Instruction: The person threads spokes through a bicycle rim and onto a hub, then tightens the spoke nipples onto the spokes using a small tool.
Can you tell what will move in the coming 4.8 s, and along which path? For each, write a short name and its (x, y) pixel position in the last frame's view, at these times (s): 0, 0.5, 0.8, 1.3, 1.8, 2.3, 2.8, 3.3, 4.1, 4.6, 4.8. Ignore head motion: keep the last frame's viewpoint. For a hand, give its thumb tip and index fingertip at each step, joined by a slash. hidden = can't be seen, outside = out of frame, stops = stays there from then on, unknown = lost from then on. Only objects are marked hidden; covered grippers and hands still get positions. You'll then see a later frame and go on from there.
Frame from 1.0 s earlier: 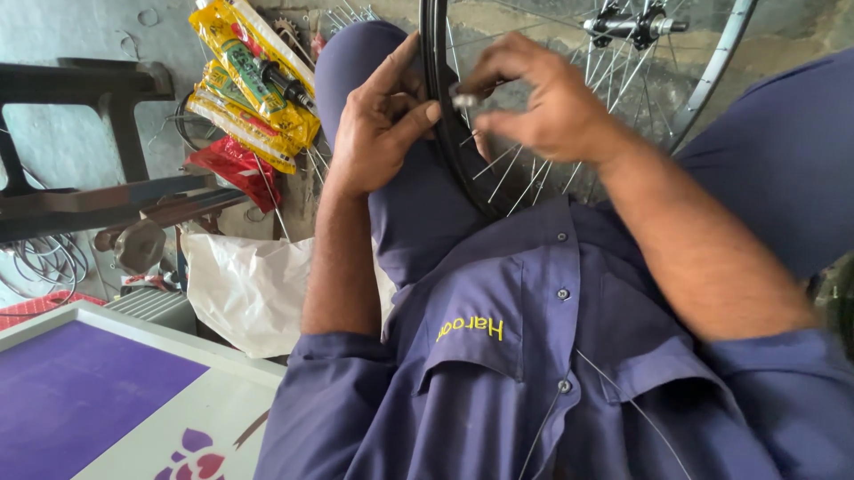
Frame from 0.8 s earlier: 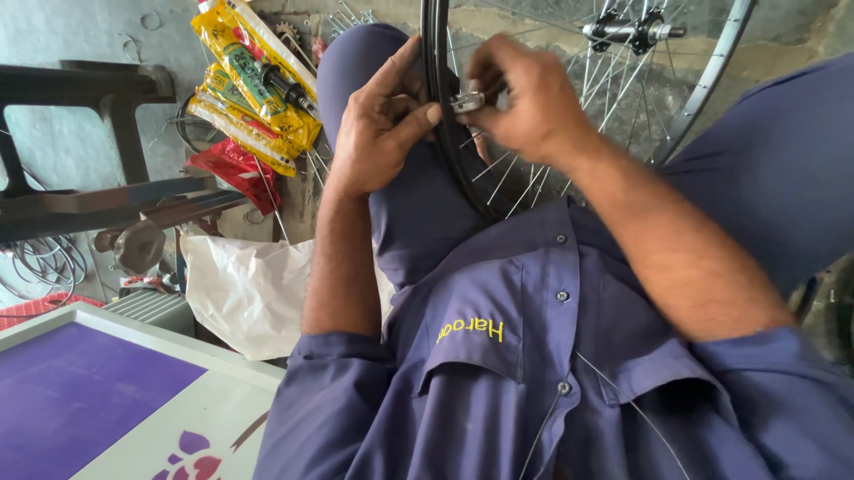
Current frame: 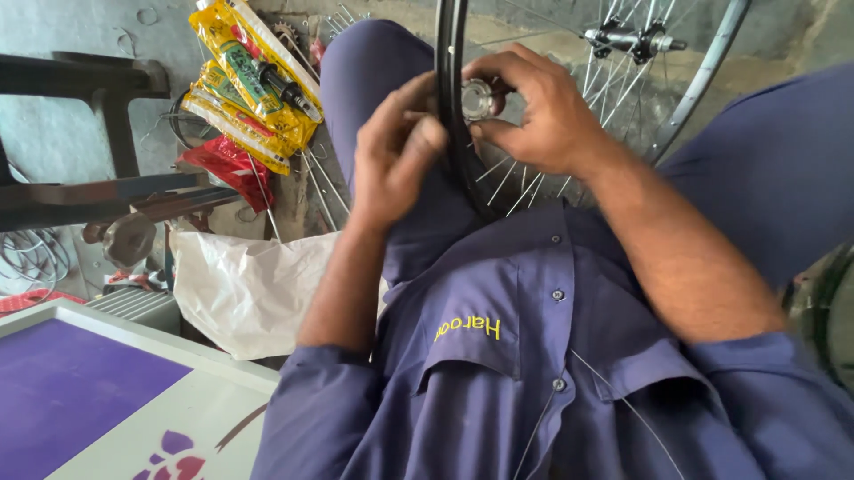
black-rimmed spoked bicycle wheel: (627, 41) outside outside outside outside (624, 59) (612, 48) (616, 47) (622, 42) (619, 39) (621, 35)
small round metal spoke wrench: (476, 99) hidden hidden hidden hidden hidden (462, 96) (507, 76) (461, 95) stops
left hand: (447, 133)/(430, 76) (595, 186)/(568, 72) (601, 196)/(570, 68) (595, 191)/(561, 66) (601, 199)/(569, 73) (556, 4)/outside outside outside/(447, 9) outside stops
right hand: (476, 130)/(471, 73) (622, 136)/(678, 78) (637, 130)/(692, 81) (629, 133)/(689, 78) (651, 155)/(690, 90) (541, 107)/(538, 77) (468, 100)/(475, 84) (505, 92)/(513, 70) (467, 103)/(467, 94) (461, 118)/(465, 89) (468, 127)/(470, 91)

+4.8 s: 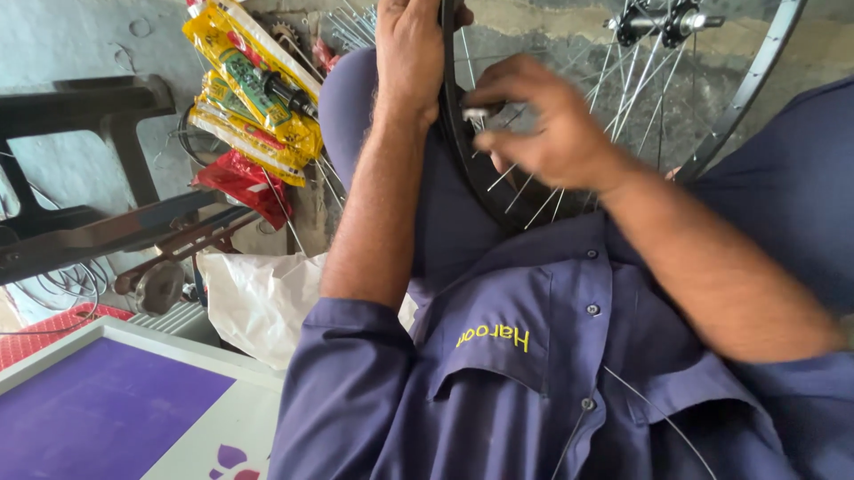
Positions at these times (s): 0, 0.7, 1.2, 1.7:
right hand: (484, 142)/(483, 104) (476, 131)/(482, 97) (470, 131)/(470, 90) (476, 128)/(481, 90)

